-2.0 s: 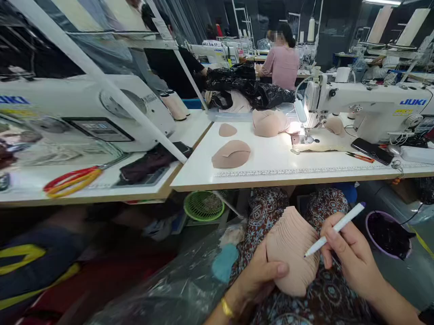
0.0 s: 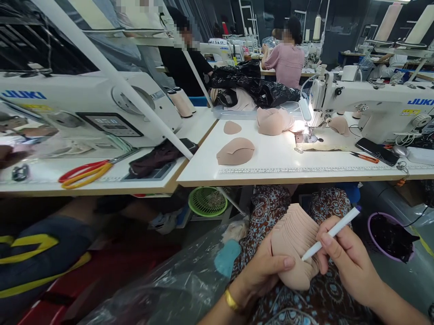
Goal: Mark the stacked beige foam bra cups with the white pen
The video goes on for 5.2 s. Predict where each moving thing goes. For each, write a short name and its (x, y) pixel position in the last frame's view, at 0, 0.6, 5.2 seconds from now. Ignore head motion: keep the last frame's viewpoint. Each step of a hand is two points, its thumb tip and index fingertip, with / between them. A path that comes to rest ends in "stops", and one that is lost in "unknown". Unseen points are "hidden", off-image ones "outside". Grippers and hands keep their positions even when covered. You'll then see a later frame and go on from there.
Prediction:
stack of beige foam bra cups: (296, 246) (296, 246) (238, 126)
left hand: (297, 265)/(304, 222) (296, 265)/(303, 220) (270, 132)/(267, 128)

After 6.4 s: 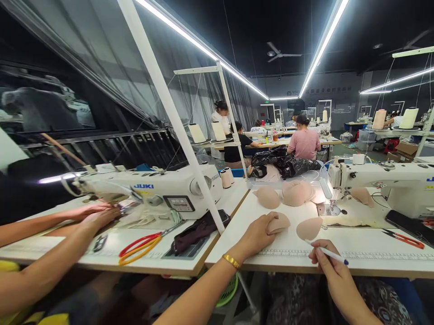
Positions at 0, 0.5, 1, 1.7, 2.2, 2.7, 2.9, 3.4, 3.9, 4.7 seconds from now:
white pen with purple end: (327, 252) outside outside outside outside outside outside outside outside outside
stack of beige foam bra cups: (277, 223) outside outside outside outside outside outside outside outside outside
left hand: (270, 238)/(278, 219) outside outside outside outside outside outside outside outside outside
right hand: (318, 251)/(311, 250) outside outside outside outside outside outside outside outside/(368, 320) outside

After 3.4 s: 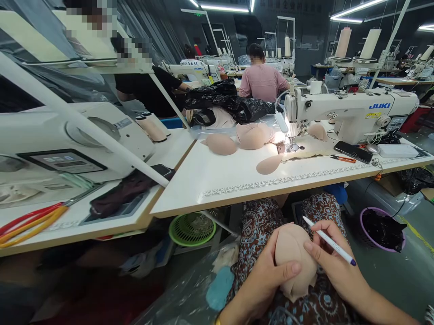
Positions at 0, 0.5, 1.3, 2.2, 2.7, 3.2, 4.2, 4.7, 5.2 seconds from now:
white pen with purple end: (329, 240) (315, 220) (313, 228) (314, 262) (313, 237) (313, 216) (341, 234) (335, 234) (332, 232)
stack of beige foam bra cups: (296, 260) (302, 261) (299, 266) (285, 249) (288, 244) (298, 258) (289, 251) (287, 252) (283, 255)
left hand: (299, 267)/(293, 227) (295, 249)/(300, 227) (288, 235)/(300, 229) (261, 225)/(291, 226) (272, 234)/(288, 224) (284, 232)/(306, 234) (268, 240)/(283, 233) (270, 245)/(286, 234) (257, 250)/(277, 239)
right hand: (308, 243)/(312, 235) (317, 217)/(307, 214) (310, 226)/(304, 217) (300, 255)/(300, 255) unknown

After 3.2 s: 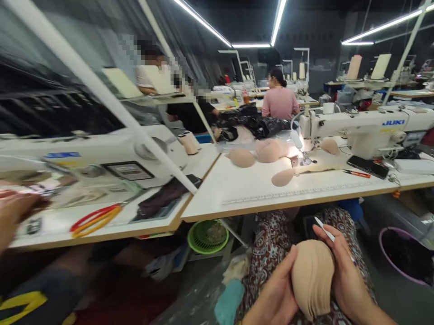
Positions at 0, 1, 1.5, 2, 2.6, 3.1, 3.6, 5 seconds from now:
white pen with purple end: (327, 232) (358, 254) (352, 254) (348, 251) (347, 251) (350, 251) (349, 251) (349, 257)
stack of beige foam bra cups: (313, 275) (303, 267) (301, 267) (297, 271) (297, 268) (299, 267) (299, 269) (302, 270)
left hand: (298, 246)/(320, 251) (283, 253)/(297, 247) (285, 259)/(300, 248) (271, 263)/(292, 253) (273, 260)/(292, 248) (282, 259)/(295, 249) (278, 260)/(294, 250) (288, 259)/(297, 252)
right hand: (336, 241)/(323, 231) (348, 247)/(340, 248) (347, 243)/(340, 256) (338, 247)/(332, 250) (341, 244)/(336, 257) (345, 244)/(340, 256) (343, 244)/(337, 254) (340, 253)/(334, 260)

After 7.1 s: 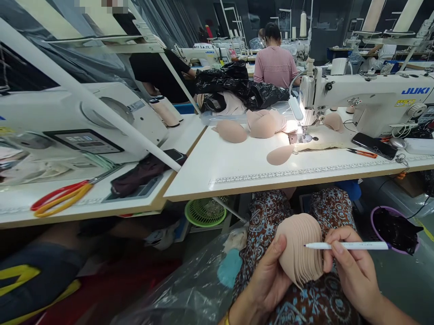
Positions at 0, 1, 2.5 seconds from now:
white pen with purple end: (347, 246) (342, 249) (322, 241)
left hand: (286, 235)/(306, 228) (284, 234)/(300, 228) (311, 274)/(296, 207)
right hand: (336, 243)/(328, 247) (332, 249)/(326, 251) (305, 264)/(304, 232)

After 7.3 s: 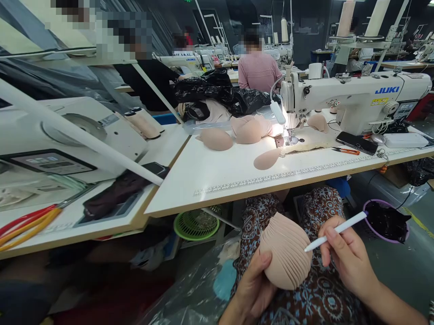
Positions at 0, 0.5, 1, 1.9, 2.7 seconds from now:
white pen with purple end: (336, 231) (334, 233) (336, 233) (329, 238) (332, 240)
right hand: (329, 229)/(322, 242) (327, 231)/(320, 244) (329, 230)/(323, 245) (321, 237)/(314, 249) (324, 241)/(315, 253)

